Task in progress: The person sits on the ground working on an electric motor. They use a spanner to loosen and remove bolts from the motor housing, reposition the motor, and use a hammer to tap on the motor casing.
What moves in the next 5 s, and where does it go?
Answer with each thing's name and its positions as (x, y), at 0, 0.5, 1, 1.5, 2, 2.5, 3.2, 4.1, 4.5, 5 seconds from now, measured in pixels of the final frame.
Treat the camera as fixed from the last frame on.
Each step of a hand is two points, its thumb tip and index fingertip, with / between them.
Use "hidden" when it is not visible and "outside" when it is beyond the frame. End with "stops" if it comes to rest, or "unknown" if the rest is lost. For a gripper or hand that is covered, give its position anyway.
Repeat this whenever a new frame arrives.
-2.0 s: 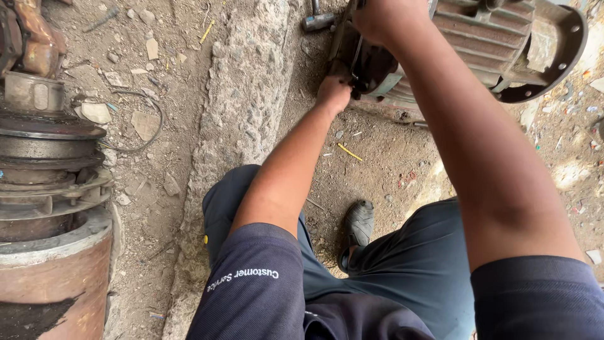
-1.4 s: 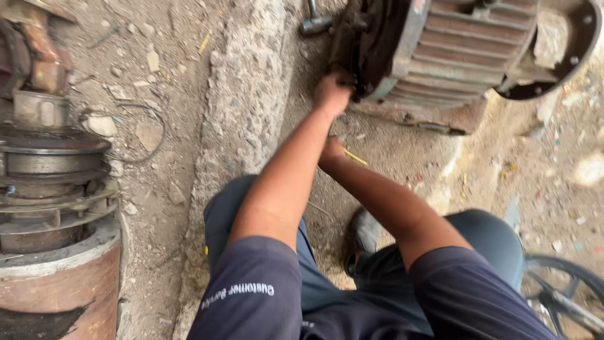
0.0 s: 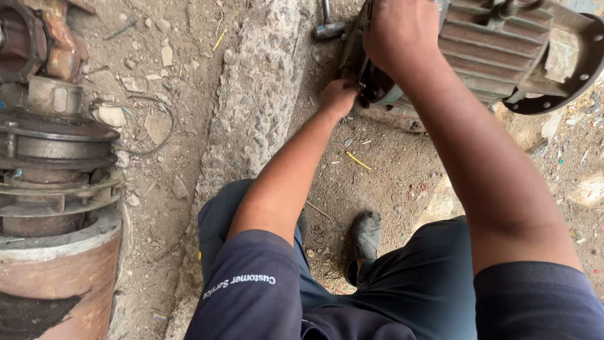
steel ring spanner: (364, 64) (383, 54) (356, 123) (354, 120) (352, 116) (350, 112) (381, 62) (395, 74) (370, 131) (364, 127)
left hand: (359, 86)/(360, 83) (367, 81)/(372, 79) (378, 87)/(379, 77) (365, 104)/(369, 89) (371, 105)/(368, 85) (365, 79)/(368, 81) (373, 90)/(373, 89) (373, 102)/(380, 95) (380, 92)/(383, 93) (378, 102)/(376, 93)
right hand: (379, 20)/(381, 6) (400, 27)/(412, 7) (326, 158)/(324, 150) (318, 163)/(316, 145) (325, 167)/(325, 144) (360, 127)/(357, 120) (385, 15)/outside (404, 45)/(427, 47) (345, 178)/(343, 168) (338, 175)/(334, 160)

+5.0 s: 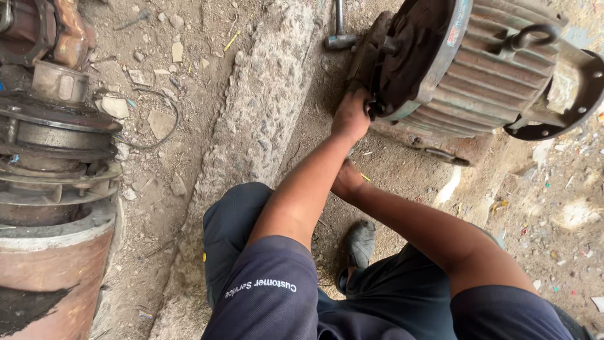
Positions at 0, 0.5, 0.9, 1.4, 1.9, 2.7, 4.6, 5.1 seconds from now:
steel ring spanner: (353, 127) (347, 123) (373, 78) (382, 66) (394, 66) (358, 139) (398, 77) (400, 84)
left hand: (369, 104)/(369, 94) (359, 92)/(358, 85) (368, 89)/(370, 90) (372, 94)/(373, 92) (375, 103)/(378, 95) (378, 104)/(376, 97) (381, 110)/(380, 98) (382, 109)/(383, 102)
right hand: (324, 175)/(321, 160) (338, 163)/(335, 156) (376, 41)/(384, 5) unknown

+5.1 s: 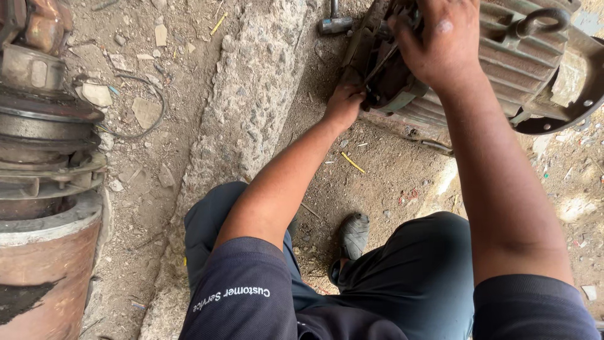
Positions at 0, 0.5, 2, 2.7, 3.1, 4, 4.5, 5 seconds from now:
steel ring spanner: (382, 62) (383, 66) (372, 118) (365, 124) (365, 128) (377, 62) (381, 78) (390, 74)
left hand: (367, 91)/(369, 85) (372, 95)/(368, 87) (376, 91)/(373, 85) (373, 91)/(372, 84) (370, 97)/(369, 91) (367, 86)/(369, 85) (372, 104)/(374, 96) (375, 106)/(376, 97)
right hand: (405, 30)/(412, 5) (407, 23)/outside (345, 165)/(367, 169) (332, 167)/(344, 169) (338, 181)/(345, 172) unknown

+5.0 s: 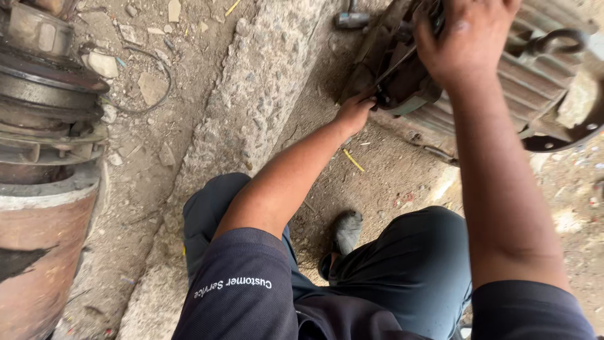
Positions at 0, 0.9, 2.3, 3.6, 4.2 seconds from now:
steel ring spanner: (396, 64) (400, 67) (402, 100) (404, 129) (403, 147)
left hand: (377, 97)/(379, 88) (399, 69)/(404, 99) (397, 87)/(409, 98) (414, 103)/(424, 115) (400, 126)/(409, 126)
right hand: (433, 22)/outside (407, 51)/(427, 56) (371, 131)/(407, 83) (378, 160)/(416, 117) (394, 178)/(413, 143)

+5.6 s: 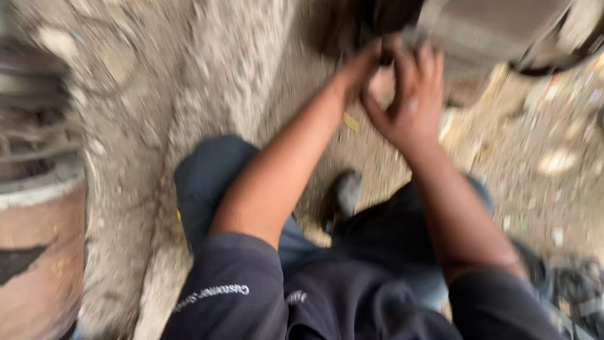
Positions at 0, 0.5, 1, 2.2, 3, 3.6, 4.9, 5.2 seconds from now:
steel ring spanner: (385, 59) (383, 71) (380, 81) (390, 59) (410, 39) (388, 60) (410, 63) (410, 63)
right hand: (366, 91)/(393, 46) (388, 88)/(390, 88) (370, 81)/(371, 79) unknown

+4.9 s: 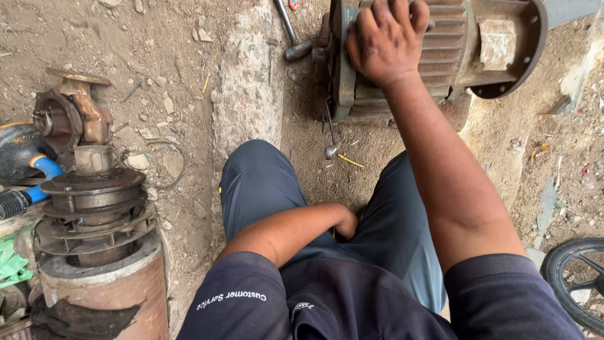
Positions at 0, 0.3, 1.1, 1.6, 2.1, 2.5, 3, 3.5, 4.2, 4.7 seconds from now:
steel ring spanner: (330, 127) (330, 127) (332, 136) (318, 131) (321, 143) (323, 143) (327, 147) (323, 153) (330, 150) (324, 152)
left hand: (348, 240)/(350, 237) (354, 222)/(355, 216) (333, 116)/(334, 113) (331, 103)/(337, 99) (332, 109)/(332, 102) (336, 107)/(336, 105) (340, 105)/(350, 111) (342, 114)/(350, 120) stops
right hand: (362, 34)/(371, 25) (366, 32)/(369, 17) (366, 47)/(365, 35) (309, 150)/(317, 146) (319, 158)/(326, 159) (321, 161)/(327, 161) (324, 158)/(330, 149) (318, 156)/(314, 158) (329, 154)/(320, 156) (318, 159)/(327, 146)

